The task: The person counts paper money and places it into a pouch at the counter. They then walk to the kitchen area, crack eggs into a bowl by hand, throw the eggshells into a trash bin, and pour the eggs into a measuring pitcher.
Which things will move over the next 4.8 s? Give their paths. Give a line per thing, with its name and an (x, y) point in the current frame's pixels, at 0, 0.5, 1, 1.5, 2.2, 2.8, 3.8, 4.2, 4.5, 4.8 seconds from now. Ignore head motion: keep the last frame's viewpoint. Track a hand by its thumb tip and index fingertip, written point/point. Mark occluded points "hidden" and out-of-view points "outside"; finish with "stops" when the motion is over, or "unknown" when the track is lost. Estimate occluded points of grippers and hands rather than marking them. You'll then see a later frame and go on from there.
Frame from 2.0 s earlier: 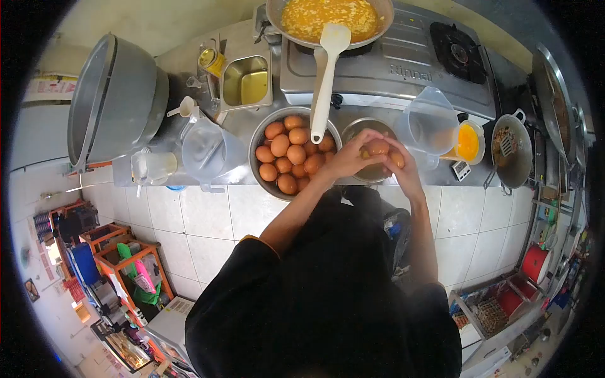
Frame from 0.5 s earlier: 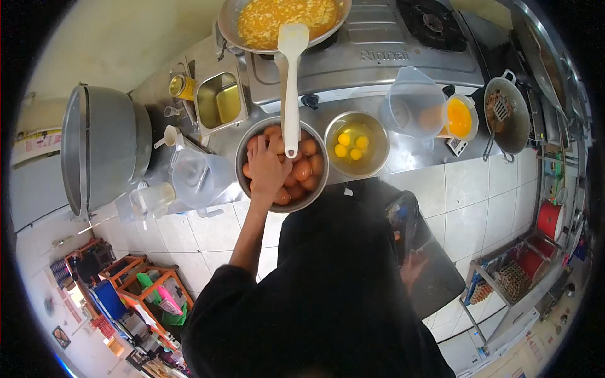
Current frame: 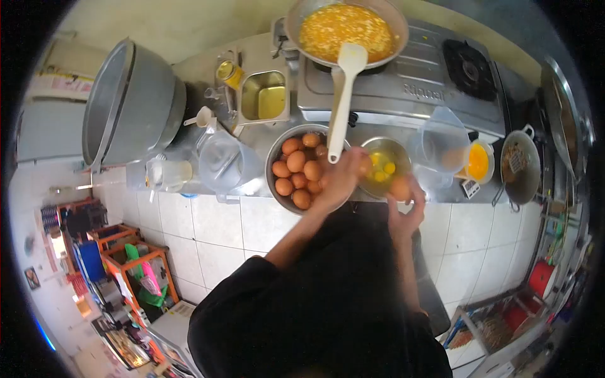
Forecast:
brown egg: (401, 188) (406, 171) (407, 170) (411, 174) (408, 179) (404, 185) (411, 168) (410, 168) (414, 170) (429, 239)
brown egg: (362, 164) (382, 159) (391, 159) (397, 159) hidden hidden hidden hidden hidden hidden
brown egg: hidden hidden hidden hidden hidden (357, 158) (392, 155) (390, 153) (401, 148) hidden
left hand: (358, 152)/(364, 152) (389, 160)/(385, 146) (393, 167)/(396, 147) (389, 163)/(401, 149) (346, 165)/(346, 154) (354, 161)/(361, 147) (395, 167)/(398, 143) (390, 159)/(402, 143) (405, 163)/(409, 137) (392, 198)/(399, 187)
right hand: (390, 192)/(408, 176) (404, 169)/(415, 154) (396, 166)/(398, 150) (404, 167)/(409, 155) (412, 266)/(430, 261) (396, 189)/(419, 175) (398, 166)/(405, 150) (399, 164)/(405, 152) (403, 164)/(413, 154) (418, 225)/(433, 218)

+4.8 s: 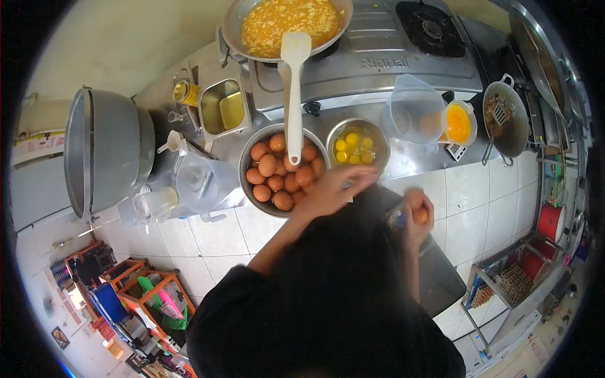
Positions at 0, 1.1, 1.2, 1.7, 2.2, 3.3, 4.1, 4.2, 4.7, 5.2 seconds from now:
brown egg: (420, 215) (362, 143) (375, 143) (381, 148) (379, 149) hidden (358, 148) (367, 144) (373, 145) (371, 139)
brown egg: hidden (347, 140) (344, 137) (362, 143) (361, 141) hidden hidden hidden hidden hidden
brown egg: hidden hidden hidden hidden hidden hidden (340, 148) (340, 144) (347, 141) (347, 132)
left hand: (368, 185)/(373, 171) (335, 135)/(348, 122) (347, 136)/(346, 121) (362, 154)/(366, 129) (360, 146)/(360, 132) (307, 157)/(300, 154) (332, 134)/(348, 128) (339, 138)/(344, 127) (363, 149)/(363, 131) (356, 140)/(365, 123)
right hand: (405, 203)/(420, 192) (356, 154)/(374, 132) (367, 148)/(387, 129) (364, 151)/(365, 131) (367, 149)/(367, 131) (412, 245)/(424, 241) (353, 159)/(366, 138) (363, 150)/(373, 129) (368, 160)/(372, 136) (377, 155)/(380, 138)

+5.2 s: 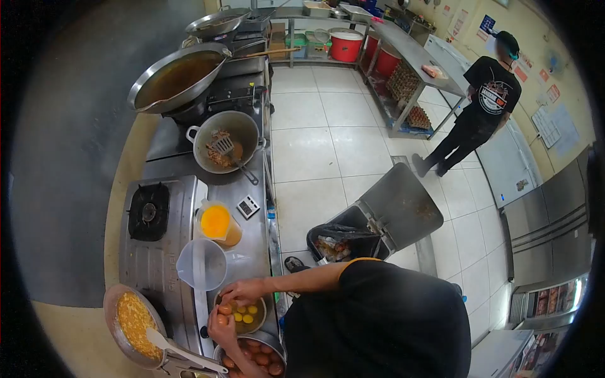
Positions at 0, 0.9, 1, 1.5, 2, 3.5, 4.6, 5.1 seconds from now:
brown egg: hidden hidden hidden hidden (241, 362) (218, 314) hidden hidden
left hand: (230, 313)/(216, 305) (244, 357)/(238, 358) (245, 358)/(239, 359) (248, 367)/(245, 369) (242, 370)/(238, 363) (225, 317)/(208, 313) (249, 338)/(231, 339) (241, 355)/(234, 357)
right hand: (239, 303)/(223, 302) (323, 257)/(318, 239) (309, 257)/(304, 239) (259, 324)/(247, 325) (244, 366)/(229, 360) (229, 311)/(214, 315) (321, 263)/(309, 243) (248, 350)/(232, 345)

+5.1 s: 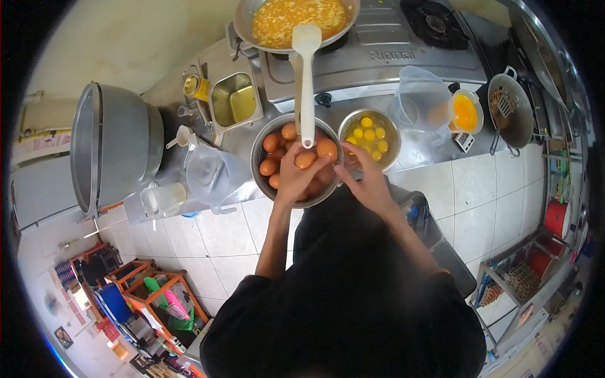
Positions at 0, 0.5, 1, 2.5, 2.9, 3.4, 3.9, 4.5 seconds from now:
small steel mixing bowl: (369, 140) (369, 140) (369, 140) (369, 141) (388, 161) (465, 149) (453, 106) (432, 102)
brown egg: (326, 149) (366, 138) (386, 128) hidden hidden hidden hidden hidden
brown egg: (305, 159) (354, 138) (361, 129) hidden hidden hidden hidden hidden
left hand: (329, 158)/(316, 144) (348, 126)/(365, 117) (380, 135)/(379, 115) (324, 139)/(318, 126) (340, 150)/(330, 149) (410, 104)/(393, 74) (407, 109)/(391, 88) (403, 119)/(389, 92)
right hand: (340, 167)/(344, 144) (371, 150)/(380, 132) (385, 139)/(391, 113) (380, 156)/(381, 149) (402, 180)/(401, 173) (477, 176)/(476, 167) (467, 128)/(471, 118) (443, 135)/(467, 112)

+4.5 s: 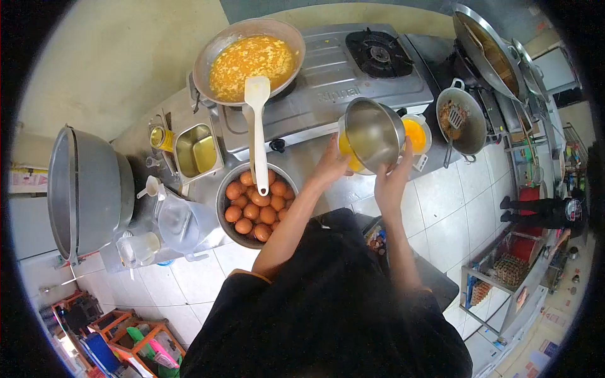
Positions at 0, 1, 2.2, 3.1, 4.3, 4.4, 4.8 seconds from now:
small steel mixing bowl: (374, 135) (353, 205) (329, 182) stops
brown egg: hidden hidden (264, 199) (331, 163) hidden hidden hidden
brown egg: hidden hidden hidden (307, 165) (318, 182) (290, 193) hidden
left hand: (351, 154)/(337, 131) (325, 163)/(323, 148) (235, 192)/(242, 182) (325, 165)/(322, 157) (339, 191)/(333, 179) (315, 196)/(306, 185) (282, 179)/(273, 170)
right hand: (389, 163)/(409, 137) (363, 225)/(370, 216) (270, 208)/(271, 191) (334, 173)/(336, 152) (368, 204)/(377, 190) (386, 231)/(399, 218) (385, 230)/(396, 217)

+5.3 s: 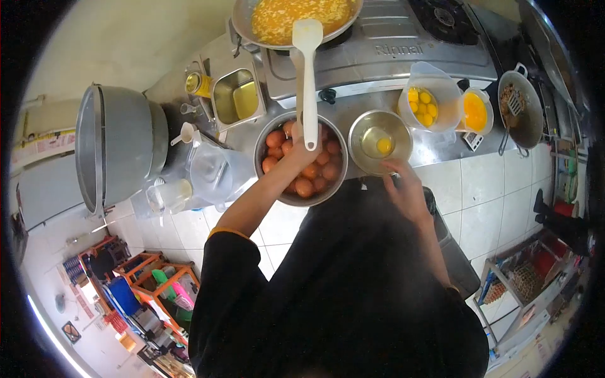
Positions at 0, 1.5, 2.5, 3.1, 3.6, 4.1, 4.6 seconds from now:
brown egg: hidden (375, 135) (372, 125) hidden hidden (346, 138) (378, 137)
brown egg: hidden hidden hidden hidden hidden (375, 146) (400, 141)
left hand: (333, 131)/(323, 123) (393, 146)/(393, 124) (380, 133)/(386, 116) (323, 139)/(312, 141) (315, 132)/(306, 128) (333, 124)/(351, 117) (378, 133)/(376, 115)
right hand: (389, 174)/(389, 160) (392, 149)/(400, 126) (397, 143)/(396, 128) (427, 237)/(445, 228) (411, 178)/(420, 162) (369, 156)/(384, 134) (399, 142)/(405, 123)

